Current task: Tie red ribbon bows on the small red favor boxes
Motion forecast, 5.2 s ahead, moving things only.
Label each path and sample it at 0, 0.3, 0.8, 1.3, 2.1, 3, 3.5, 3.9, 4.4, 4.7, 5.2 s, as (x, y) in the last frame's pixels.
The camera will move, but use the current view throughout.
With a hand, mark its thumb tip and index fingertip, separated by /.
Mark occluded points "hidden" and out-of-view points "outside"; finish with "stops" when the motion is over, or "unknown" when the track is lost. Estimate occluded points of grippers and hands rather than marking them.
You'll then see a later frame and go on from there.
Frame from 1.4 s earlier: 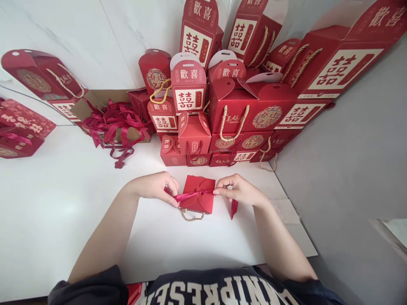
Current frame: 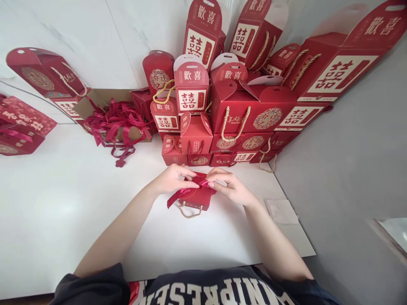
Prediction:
left hand: (200, 186)/(203, 181) (201, 190)/(202, 186) (201, 185)/(196, 184) (199, 183)/(192, 183) (196, 186)/(200, 183) (197, 184)/(195, 187) (194, 183)/(188, 183) (196, 184)/(195, 189) (195, 188)/(192, 185) (193, 183)/(189, 190) (185, 183)/(178, 187)
right hand: (210, 184)/(203, 186) (202, 183)/(195, 184) (204, 180)/(202, 182) (200, 185)/(201, 185) (206, 187)/(203, 187) (203, 186)/(199, 183) (202, 186)/(201, 186) (201, 189)/(199, 186) (202, 186)/(200, 186) (202, 186)/(202, 186) (212, 184)/(214, 186)

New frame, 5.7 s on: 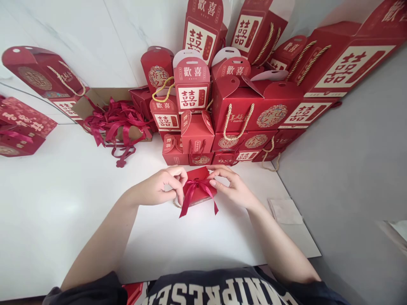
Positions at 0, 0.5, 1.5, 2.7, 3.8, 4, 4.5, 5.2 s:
left hand: (180, 190)/(185, 203) (185, 182)/(192, 184) (193, 193)/(183, 188) (194, 194)/(183, 188) (189, 180)/(186, 186) (190, 181)/(187, 187) (190, 179)/(187, 187) (196, 180)/(187, 189)
right hand: (212, 182)/(210, 181) (211, 180)/(209, 182) (205, 181)/(205, 186) (206, 184)/(205, 187) (205, 177)/(203, 174) (197, 183)/(194, 182) (199, 181)/(197, 182) (202, 185)/(200, 183)

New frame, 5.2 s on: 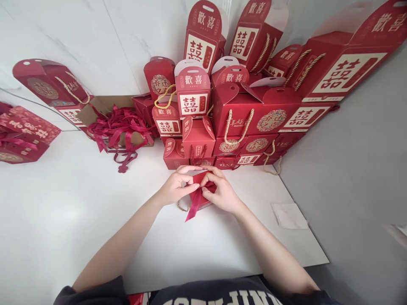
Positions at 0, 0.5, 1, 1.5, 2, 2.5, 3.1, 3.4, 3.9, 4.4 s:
left hand: (198, 185)/(190, 194) (197, 184)/(187, 192) (196, 183)/(189, 188) (193, 178)/(188, 188) (203, 200)/(184, 193) (201, 200)/(183, 191) (198, 188)/(191, 197) (197, 187)/(186, 195) (199, 192)/(189, 198) (196, 186)/(185, 196)
right hand: (204, 189)/(203, 188) (203, 190)/(202, 188) (204, 190)/(203, 189) (215, 172)/(216, 181) (211, 185)/(218, 192) (212, 185)/(219, 192) (208, 190)/(204, 190) (209, 191)/(207, 190) (222, 177)/(219, 174) (223, 181)/(225, 183)

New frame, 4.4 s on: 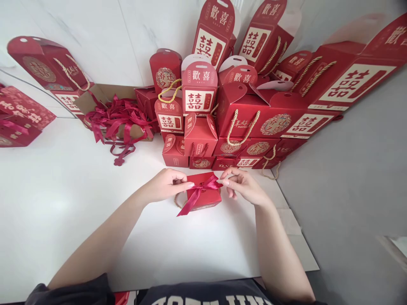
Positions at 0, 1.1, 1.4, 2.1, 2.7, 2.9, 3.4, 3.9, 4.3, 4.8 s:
red satin ribbon: (202, 186) (196, 187) (194, 190) (194, 191) (197, 191) (199, 191) (199, 192) (197, 189) stops
left hand: (195, 184)/(182, 193) (192, 183)/(172, 187) (193, 183)/(173, 186) (192, 180)/(179, 193) (193, 187)/(182, 193) (192, 196)/(184, 196) (194, 203)/(182, 198) (187, 191)/(194, 180) (183, 185)/(189, 179) (190, 187)/(183, 191)
right hand: (222, 181)/(223, 183) (207, 189)/(206, 189) (212, 197)/(208, 196) (208, 192)/(203, 194) (219, 194)/(207, 198) (224, 193)/(215, 195) (209, 186)/(214, 190) (210, 187)/(213, 194) (211, 192)/(214, 189) (209, 188)/(213, 197)

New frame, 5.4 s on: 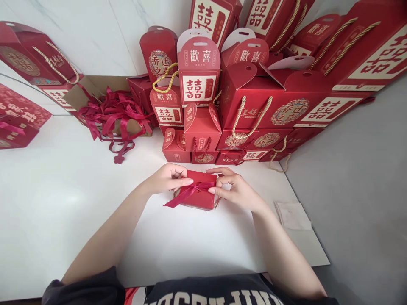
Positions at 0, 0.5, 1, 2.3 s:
left hand: (194, 180)/(183, 187) (197, 196)/(184, 187) (198, 199)/(185, 188) (192, 176)/(178, 183)
right hand: (211, 190)/(220, 199) (231, 184)/(229, 193) (210, 190)/(213, 196) (216, 181)/(215, 196)

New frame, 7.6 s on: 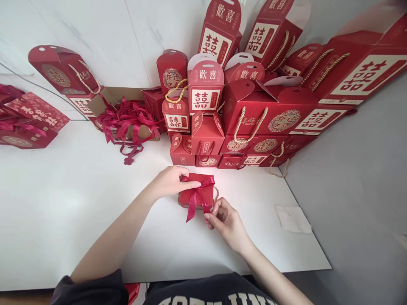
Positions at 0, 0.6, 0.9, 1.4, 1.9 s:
left hand: (201, 186)/(182, 185) (200, 200)/(186, 188) (198, 201)/(182, 190) (198, 201)/(180, 190) (194, 188)/(185, 191)
right hand: (206, 214)/(216, 215) (208, 184)/(208, 194) (212, 189)/(214, 199) (212, 190)/(214, 200) (212, 180)/(209, 181)

